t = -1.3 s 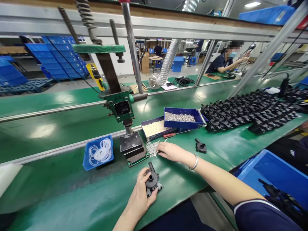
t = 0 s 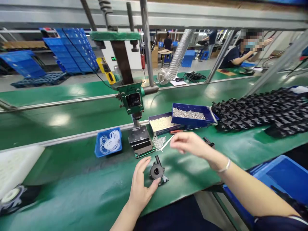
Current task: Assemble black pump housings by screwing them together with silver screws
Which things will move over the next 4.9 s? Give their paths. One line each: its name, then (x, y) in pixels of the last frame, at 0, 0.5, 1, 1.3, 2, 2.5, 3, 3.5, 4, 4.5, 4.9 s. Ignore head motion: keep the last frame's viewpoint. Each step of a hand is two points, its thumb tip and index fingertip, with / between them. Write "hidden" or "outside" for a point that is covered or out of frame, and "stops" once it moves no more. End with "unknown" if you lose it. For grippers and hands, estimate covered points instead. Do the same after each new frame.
silver screw: hidden (149, 168) (150, 171) (152, 174) (151, 174) (151, 174) (150, 175) (150, 178) stops
silver screw: (171, 144) (161, 152) (169, 157) (164, 162) (164, 169) (164, 169) (164, 169) hidden hidden hidden hidden
left hand: (156, 177)/(151, 162) (147, 173)/(149, 168) (149, 173)/(148, 174) (149, 175)/(149, 178) (148, 178)/(151, 177) (148, 183)/(153, 178) (150, 182)/(148, 171) (150, 184)/(150, 174) (150, 185)/(152, 177) (159, 191)/(150, 169) (163, 190)/(150, 161)
right hand: (172, 144)/(172, 145) (163, 162)/(161, 157) (172, 157)/(170, 154) (167, 162)/(167, 162) (168, 177)/(163, 166) (170, 178)/(162, 171) (170, 177)/(163, 166) (158, 180)/(152, 170) stops

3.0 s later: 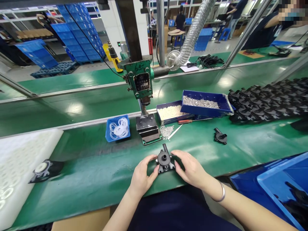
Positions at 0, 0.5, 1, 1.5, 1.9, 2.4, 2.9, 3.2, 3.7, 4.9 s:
left hand: (156, 166)/(155, 156) (157, 168)/(157, 159) (157, 170)/(159, 162) (165, 176)/(157, 155) (169, 175)/(157, 148) (167, 172)/(156, 149) (164, 165)/(155, 147) (164, 166)/(155, 148) (159, 156)/(154, 142) (162, 150)/(162, 153)
right hand: (177, 164)/(171, 153) (165, 166)/(159, 156) (165, 166)/(158, 156) (164, 167)/(159, 156) (165, 167)/(160, 156) (192, 112)/(192, 107) (196, 99)/(197, 100) (198, 96)/(199, 98) (178, 131)/(174, 133) (174, 155)/(175, 156)

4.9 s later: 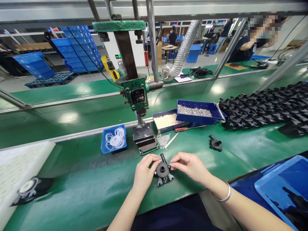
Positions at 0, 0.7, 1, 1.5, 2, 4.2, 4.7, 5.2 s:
left hand: (159, 161)/(160, 163) (163, 184)/(162, 164) (165, 189)/(162, 163) (165, 187)/(162, 164) (165, 187)/(162, 164) unknown
right hand: (171, 165)/(172, 167) (170, 181)/(167, 182) (170, 179)/(167, 179) (171, 181)/(168, 182) (172, 185)/(166, 184) unknown

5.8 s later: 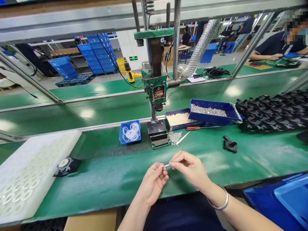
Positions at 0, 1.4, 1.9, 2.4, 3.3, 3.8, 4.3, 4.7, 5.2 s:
black pump cover with spout: (230, 145) (230, 145) (230, 145) (230, 145) (232, 141) (184, 179) (166, 166) stops
thin white pump shaft: (167, 166) (181, 160) (173, 167) (174, 169) (186, 172) (193, 174) (171, 165) (167, 166) (167, 168)
small cream washer: (163, 166) (165, 166) (168, 167) (171, 169) (183, 172) (191, 175) (169, 164) (166, 165) (165, 167)
left hand: (163, 167)/(162, 168) (165, 166)/(163, 162) (167, 168)/(165, 166) (171, 170)/(168, 165) (186, 174)/(182, 158) (190, 183)/(193, 161) (160, 161)/(165, 158) (159, 162)/(162, 157) (160, 165)/(162, 156)
right hand: (172, 165)/(174, 166) (183, 159)/(181, 161) (175, 170)/(171, 168) (181, 174)/(176, 171) (236, 140)/(232, 143) (200, 178)/(195, 176) (175, 168)/(174, 170) (173, 170)/(170, 170) (173, 173)/(169, 171)

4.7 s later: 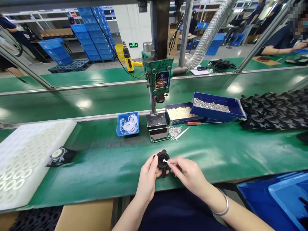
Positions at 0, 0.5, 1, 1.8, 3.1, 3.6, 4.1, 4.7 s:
black pump cover with spout: (163, 160) (162, 162) (164, 163) (165, 161) (172, 169) (171, 142) (160, 142) (160, 150)
black pump base with mounting feet: (61, 157) (61, 157) (61, 157) (61, 157) (59, 162) (158, 159) (161, 158) (158, 159)
white impeller rotor: (57, 153) (57, 153) (57, 153) (57, 153) hidden (157, 155) (160, 154) hidden
thin white pump shaft: (166, 161) (166, 163) (167, 163) (167, 163) (171, 176) (169, 150) hidden hidden
left hand: (157, 157)/(161, 151) (158, 160)/(161, 151) (159, 162)/(161, 153) (162, 165)/(162, 154) (69, 166)/(67, 146) (165, 168)/(160, 147) (166, 167)/(155, 143) (168, 168)/(154, 143)
right hand: (172, 165)/(169, 166) (171, 168)/(167, 167) (173, 169)/(169, 167) (175, 170)/(170, 166) (179, 164)/(171, 161) (174, 141)/(170, 138) (162, 147)/(159, 145) (164, 157)/(159, 154)

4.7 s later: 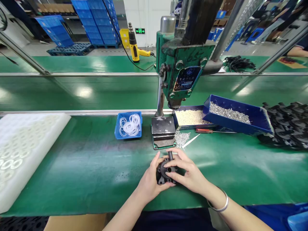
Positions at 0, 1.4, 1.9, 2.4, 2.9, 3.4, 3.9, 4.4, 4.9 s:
black pump cover with spout: (168, 169) (182, 152) (182, 151) (179, 154) (179, 154) (179, 153) (179, 155) (180, 155) (178, 158)
black pump base with mounting feet: (164, 177) (168, 171) stops
white impeller rotor: hidden (172, 167) (163, 156) (150, 154) (139, 158) (142, 153) (152, 169) (163, 174) hidden
small white washer: hidden hidden hidden hidden (148, 151) (148, 151) (160, 166) (171, 167) hidden
left hand: (172, 184)/(159, 152) (168, 175)/(169, 165) (160, 158)/(158, 151) (144, 154)/(147, 149) (141, 155)/(141, 153) (146, 150)/(146, 151) (156, 167)/(156, 167) (165, 171)/(170, 171) (165, 168)/(164, 175)
right hand: (170, 174)/(165, 169) (185, 151)/(182, 149) (185, 150)/(182, 148) (182, 153)/(178, 152) (181, 153)/(178, 152) (182, 152)/(179, 151) (180, 154)/(177, 152) (179, 155)/(177, 153) (177, 157)/(176, 154)

